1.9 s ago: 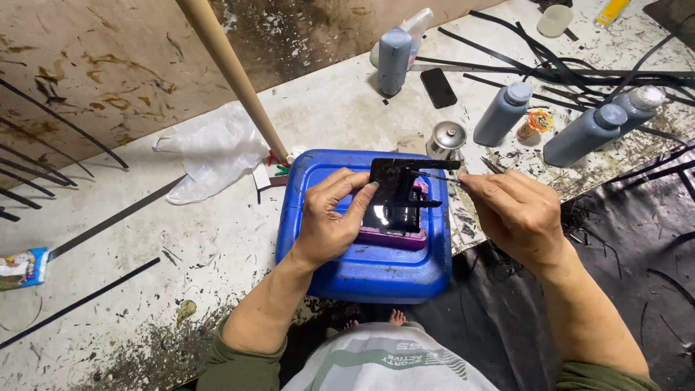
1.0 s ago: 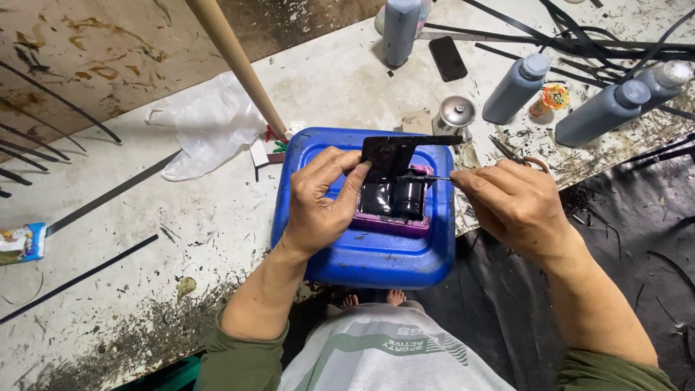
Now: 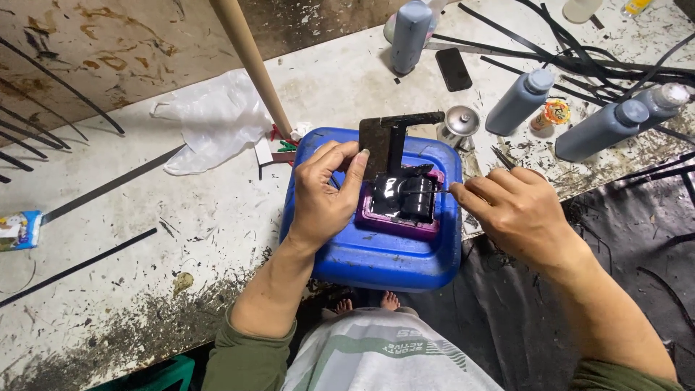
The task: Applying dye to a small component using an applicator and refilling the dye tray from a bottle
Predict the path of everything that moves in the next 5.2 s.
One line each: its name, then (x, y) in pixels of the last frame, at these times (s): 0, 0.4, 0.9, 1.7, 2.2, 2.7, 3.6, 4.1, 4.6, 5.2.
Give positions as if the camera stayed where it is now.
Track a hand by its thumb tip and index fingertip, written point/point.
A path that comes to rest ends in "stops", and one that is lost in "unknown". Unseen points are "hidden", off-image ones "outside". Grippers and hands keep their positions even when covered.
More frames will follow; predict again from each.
two-pronged flat metal plate with black component: (383, 146) (387, 146) (388, 146) (379, 141) (377, 140) (379, 143) (385, 155) (384, 158) (383, 158) (368, 180)
thin wire dye applicator: (430, 191) (445, 178) (422, 167) (425, 179) (437, 172) (420, 167) (439, 137) (429, 152) (447, 149) (465, 172)
left hand: (364, 152)/(367, 157) (367, 151)/(371, 149) (369, 152)/(374, 145) (359, 146)/(363, 147) (358, 144)/(364, 144) (361, 145)/(366, 152) (366, 155)/(371, 161) (365, 159)/(371, 164) (364, 157)/(370, 163) (350, 189)/(356, 186)
right hand: (472, 184)/(456, 190) (499, 176)/(477, 171) (459, 156)/(445, 154) (459, 175)/(446, 169) (472, 176)/(463, 167) (457, 169)/(440, 170) (459, 149)/(452, 144) (450, 160)/(441, 161) (469, 164)/(461, 162) (493, 192)/(493, 180)

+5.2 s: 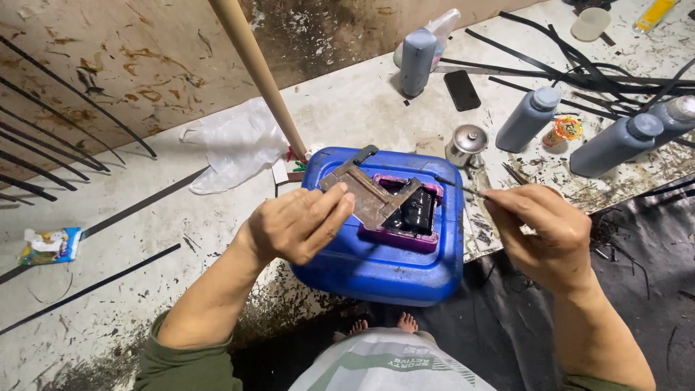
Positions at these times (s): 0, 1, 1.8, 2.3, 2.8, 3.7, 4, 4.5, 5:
two-pronged flat metal plate with black component: (364, 194) (359, 205) (351, 234) (359, 239) (351, 228) (353, 213) (352, 204) (348, 197) (351, 195)
thin wire dye applicator: (459, 187) (416, 201) (409, 190) (398, 195) (407, 198) (444, 196) (437, 194) (440, 212) (429, 192)
left hand: (347, 202)/(353, 200) (334, 227)/(352, 217) (329, 243)/(344, 234) (338, 245)/(352, 238) (327, 233)/(342, 222) (315, 216)/(326, 208) (323, 214)/(329, 203) (326, 207)/(324, 198) (324, 207)/(326, 200)
right hand: (488, 206)/(486, 194) (444, 223)/(432, 208) (438, 174)/(428, 181) (424, 171)/(409, 182) (426, 176)/(418, 189) (468, 198)/(463, 189) (467, 198)/(458, 191) (474, 215)/(466, 207) (462, 192)/(452, 191)

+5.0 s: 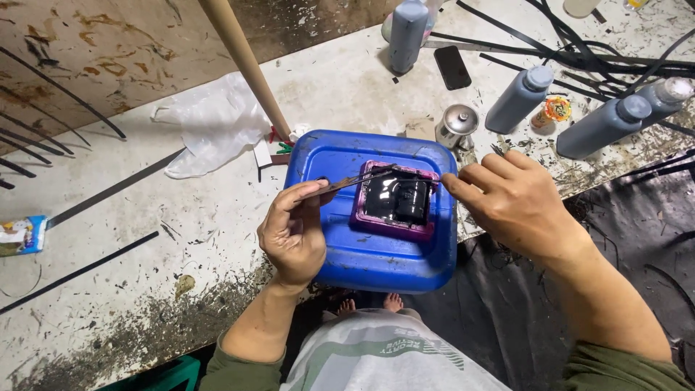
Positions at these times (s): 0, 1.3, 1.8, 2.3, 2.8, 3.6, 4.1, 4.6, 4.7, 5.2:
two-pronged flat metal plate with black component: (343, 184) (342, 173) (339, 170) (338, 170) (341, 169) (360, 209) (443, 235) (534, 231) (537, 231) (530, 227)
thin wire dye applicator: (426, 179) hidden hidden hidden (448, 182) stops
left hand: (314, 197)/(316, 190) (327, 194)/(327, 185) (326, 191)/(323, 194) (325, 191)/(325, 195) (330, 193)/(330, 198) (343, 231)/(346, 234) (434, 257)/(435, 263) (529, 254)/(527, 259) (534, 253)/(531, 258) (527, 247)/(523, 249)
right hand: (459, 178)/(449, 178) (434, 222)/(426, 213) (431, 194)/(425, 193) (438, 198)/(431, 199) (433, 216)/(437, 199) (380, 261)/(373, 252) (457, 266)/(452, 269) (543, 264)/(539, 267) (546, 262)/(544, 267) (542, 254)/(538, 259)

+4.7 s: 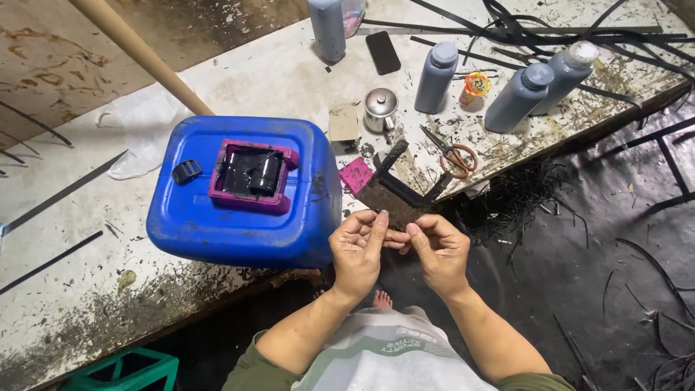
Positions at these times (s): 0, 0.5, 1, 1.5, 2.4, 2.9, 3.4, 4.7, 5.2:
two-pronged flat metal plate with black component: (395, 194) (398, 193) (391, 190) (380, 189) (150, 218) (94, 210) (196, 187) (240, 177) (235, 177)
left hand: (385, 215)/(387, 221) (389, 211)/(389, 214) (392, 212)/(387, 211) (382, 210)/(378, 213) (164, 250)/(169, 248) (102, 235)/(106, 234) (202, 203)/(200, 201) (241, 188)/(244, 188) (236, 190)/(242, 191)
right hand: (410, 224)/(410, 229) (413, 218)/(411, 224) (410, 214)/(410, 218) (400, 212)/(401, 217) (224, 248)/(219, 244) (175, 249)/(171, 244) (177, 239)/(179, 234) (180, 242)/(184, 234) (172, 240)/(175, 233)

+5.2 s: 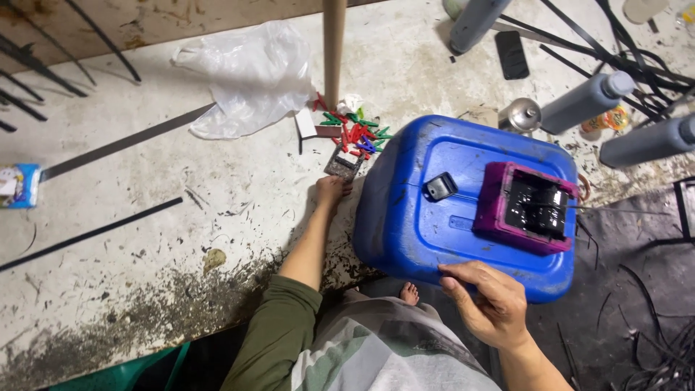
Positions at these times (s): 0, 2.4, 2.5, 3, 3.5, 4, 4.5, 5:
grey plastic dye bottle: (581, 104) (581, 104) (581, 104) (581, 104) (593, 107) (619, 190) (694, 255) (654, 322)
pale grey bottle cap: (618, 84) (618, 84) (618, 84) (618, 84) (621, 89) (670, 175) outside outside
left hand: (341, 180)/(349, 182) (441, 293)/(428, 283) (461, 287)/(451, 275) (521, 261)/(510, 248) (552, 250)/(540, 235) outside/(676, 174) outside outside
right hand: (444, 280)/(444, 271) (640, 139)/(685, 142) (645, 136)/(687, 141) (584, 126)/(624, 104) (587, 114)/(619, 87) (620, 225)/(650, 168) (659, 322)/outside (628, 348)/outside

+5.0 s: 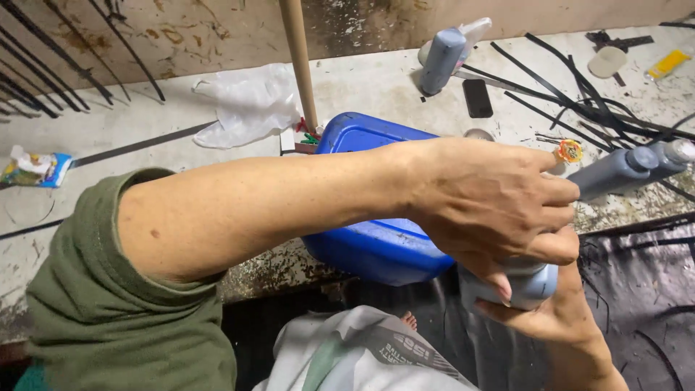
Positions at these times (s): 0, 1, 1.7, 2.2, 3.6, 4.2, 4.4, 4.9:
grey plastic dye bottle: (508, 282) (511, 262) (494, 265) (475, 251) (482, 247) (565, 230) (598, 171) (552, 92)
pale grey bottle cap: (521, 258) hidden (483, 229) (456, 217) (442, 211) (381, 123) (324, 169) (325, 190)
left hand: (511, 307)/(543, 238) (542, 230)/(530, 193) (502, 281)/(477, 205) (471, 262)/(475, 182) (425, 244)/(485, 191) (387, 139)/(399, 127) (310, 175)/(346, 161) (305, 201)/(338, 183)
right hand: (481, 303)/(528, 232) (467, 283)/(551, 220) (458, 293)/(527, 235) (444, 286)/(508, 218) (454, 286)/(515, 201) (523, 274)/(614, 181) (569, 214)/(651, 115) (544, 121)/(505, 89)

